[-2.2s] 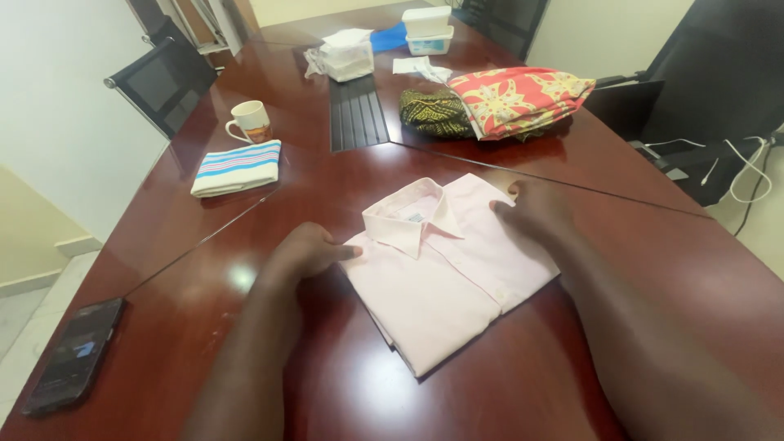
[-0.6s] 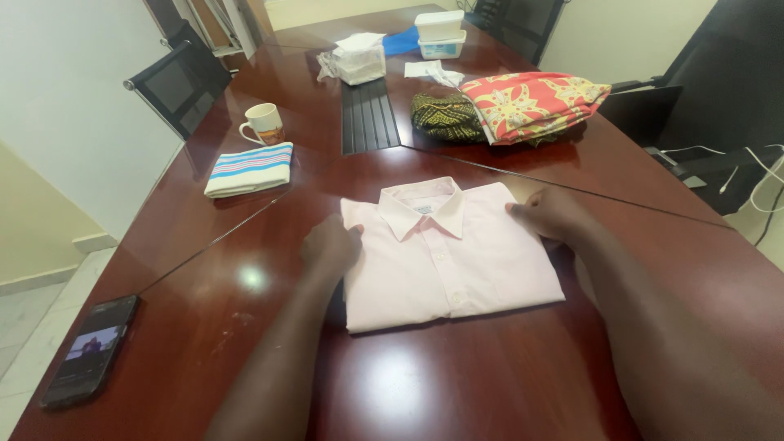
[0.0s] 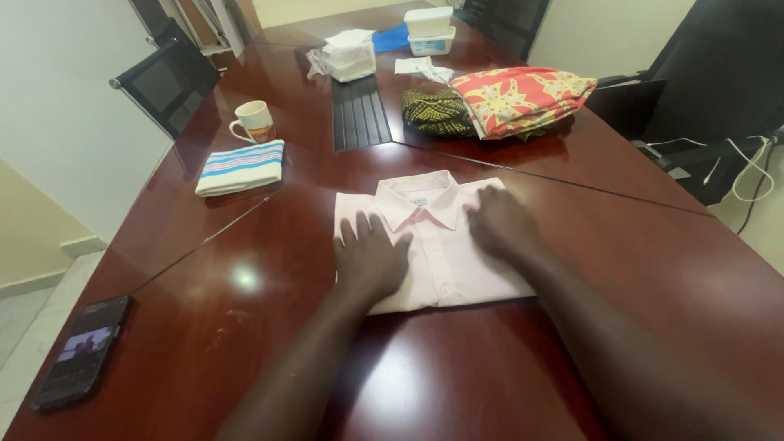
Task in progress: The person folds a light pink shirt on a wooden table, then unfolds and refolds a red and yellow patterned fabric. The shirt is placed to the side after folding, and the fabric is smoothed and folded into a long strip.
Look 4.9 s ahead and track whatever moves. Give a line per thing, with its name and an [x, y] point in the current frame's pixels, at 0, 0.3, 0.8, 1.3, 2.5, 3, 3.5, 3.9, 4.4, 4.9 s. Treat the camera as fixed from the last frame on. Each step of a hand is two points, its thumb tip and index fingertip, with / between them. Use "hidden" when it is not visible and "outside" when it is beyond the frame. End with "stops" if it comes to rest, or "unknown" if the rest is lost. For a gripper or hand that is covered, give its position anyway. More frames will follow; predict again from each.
light pink collared shirt: [434, 249] [431, 245] [428, 248] [431, 245] [300, 178] [240, 173] [238, 178] [231, 181] stops
red and yellow patterned fabric: [521, 99] [521, 99] [521, 99] [521, 99] [521, 99] [521, 99] [521, 99] [521, 99] [521, 99] [543, 87]
left hand: [409, 236]/[372, 220] [394, 236]/[360, 225] [362, 235]/[330, 233] [366, 236]/[351, 230] [228, 187]/[218, 169] [176, 185]/[163, 172] [179, 192]/[162, 187] [275, 177]/[266, 178] [342, 163]/[343, 169] [369, 173]/[373, 179]
right hand: [467, 210]/[483, 199] [466, 214]/[481, 200] [480, 211]/[510, 210] [514, 225]/[508, 223] [376, 162]/[373, 156] [312, 155]/[318, 148] [308, 153]/[315, 158] [388, 155]/[396, 153] [458, 134]/[488, 93] [529, 118]/[527, 102]

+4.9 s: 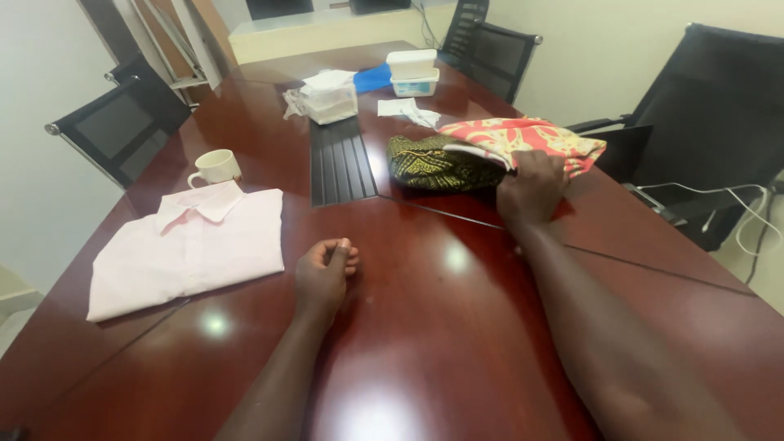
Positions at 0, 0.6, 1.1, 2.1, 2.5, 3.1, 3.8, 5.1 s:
red and yellow patterned fabric: [527, 143] [480, 255] [452, 335] [428, 390] [384, 400] [330, 372] [363, 376] [392, 350]
left hand: [344, 243]/[349, 247] [342, 289]/[340, 284] [353, 363]/[350, 306] [358, 388]/[360, 392] [297, 354]/[306, 388] [201, 340]/[217, 344] [180, 341]/[199, 347] [347, 409]/[327, 355]
right hand: [514, 174]/[511, 157] [441, 276]/[428, 261] [374, 415]/[378, 401] [409, 369]/[419, 330] [408, 343]/[454, 272] [447, 332]/[444, 331] [503, 317]/[489, 299] [504, 296]/[504, 296]

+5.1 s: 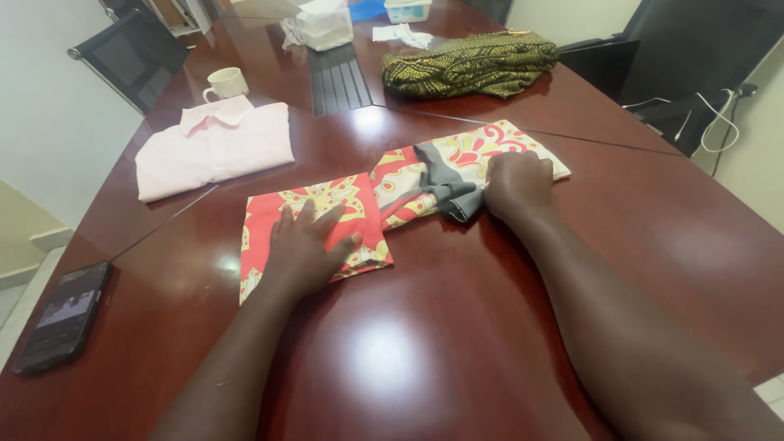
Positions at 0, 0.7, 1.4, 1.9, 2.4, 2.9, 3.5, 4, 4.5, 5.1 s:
red and yellow patterned fabric: [392, 198] [397, 194] [389, 194] [372, 215] [378, 215] [379, 218] [378, 219] [399, 200] [399, 204] [403, 206]
left hand: [357, 238]/[341, 208] [371, 238]/[368, 209] [279, 188]/[301, 198] [213, 183]/[238, 197] [158, 220]/[143, 213] [322, 218]/[295, 206] [284, 230]/[286, 205] [189, 235]/[188, 210] [278, 224]/[259, 226] [229, 235]/[228, 234]
right hand: [490, 174]/[490, 177] [424, 208]/[428, 190] [439, 185]/[435, 200] [480, 166]/[477, 172] [448, 178]/[449, 171] [415, 226]/[414, 199] [426, 213]/[427, 207] [485, 185]/[490, 186] [439, 199]/[441, 178] [445, 206]/[451, 208]

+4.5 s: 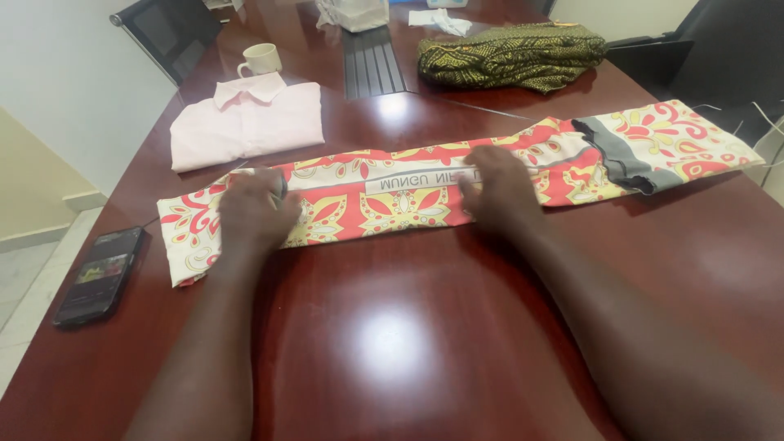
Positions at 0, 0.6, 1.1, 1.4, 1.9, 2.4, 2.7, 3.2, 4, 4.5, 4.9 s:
red and yellow patterned fabric: [423, 186] [426, 188] [424, 184] [426, 188] [416, 192] [418, 192] [420, 192] [418, 190] [419, 186] [413, 186] [403, 193]
black smartphone: [100, 276] [100, 276] [100, 276] [100, 276] [100, 276] [100, 276] [100, 276] [106, 249] [42, 338] [17, 322] outside
left hand: [299, 196]/[281, 197] [250, 204]/[249, 203] [202, 196]/[198, 192] [168, 200]/[156, 196] [179, 194]/[133, 187] [194, 198]/[147, 188] [154, 211]/[105, 213] [130, 279]/[94, 259] [82, 365]/[37, 352] [64, 321]/[6, 349] [63, 324]/outside
right hand: [464, 184]/[468, 162] [469, 192]/[474, 194] [523, 179]/[530, 177] [540, 159]/[544, 156] [443, 216]/[443, 196] [442, 214]/[446, 193] [440, 213]/[444, 193] [438, 209]/[443, 193] [315, 223]/[332, 218] [184, 253]/[207, 230] [187, 272]/[200, 243]

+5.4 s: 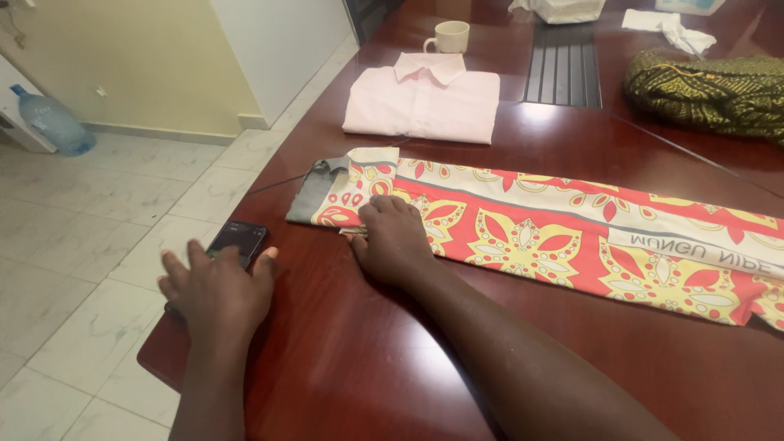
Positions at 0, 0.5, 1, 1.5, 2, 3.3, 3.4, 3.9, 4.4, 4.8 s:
red and yellow patterned fabric: [590, 238] [597, 238] [594, 236] [598, 246] [591, 252] [589, 238] [579, 235] [573, 230] stops
black smartphone: [232, 250] [356, 316] stops
left hand: [266, 258]/[234, 251] [346, 193]/[314, 185] [248, 160]/[237, 148] [407, 192]/[401, 171] [413, 205]/[400, 181] [509, 211]/[486, 183] [495, 206]/[476, 178] [461, 199]/[449, 174] [503, 217]/[509, 185] [514, 219]/[514, 175]
right hand: [352, 241]/[363, 218] [353, 243]/[358, 220] [348, 247]/[357, 231] [379, 239]/[388, 239] [626, 242]/[642, 219] [684, 236]/[707, 225] [703, 234]/[724, 229] [761, 244]/outside [683, 241]/[700, 211] [718, 237]/[713, 224]

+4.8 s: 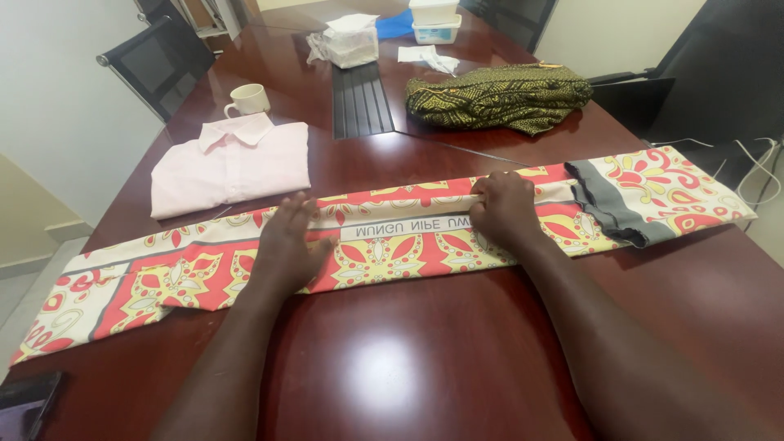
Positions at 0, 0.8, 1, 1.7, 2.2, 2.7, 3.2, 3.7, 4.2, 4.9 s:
red and yellow patterned fabric: [386, 235] [396, 251] [396, 253] [401, 269] [399, 269] [392, 272] [387, 281] [372, 281] [381, 282] [383, 277]
left hand: [331, 245]/[317, 207] [334, 304]/[334, 307] [333, 284]/[328, 305] [341, 306]/[334, 308] [360, 302]/[357, 263] [365, 309]/[350, 246] [354, 261]/[342, 230] [354, 259]/[335, 229] [288, 272]/[263, 235] outside
right hand: [481, 205]/[476, 197] [472, 247]/[499, 261] [468, 259]/[482, 252] [476, 267]/[490, 267] [460, 245]/[467, 236] [420, 291]/[414, 273] [419, 303]/[423, 300] [387, 300]/[393, 285] [354, 346]/[347, 309] [203, 365]/[206, 327]

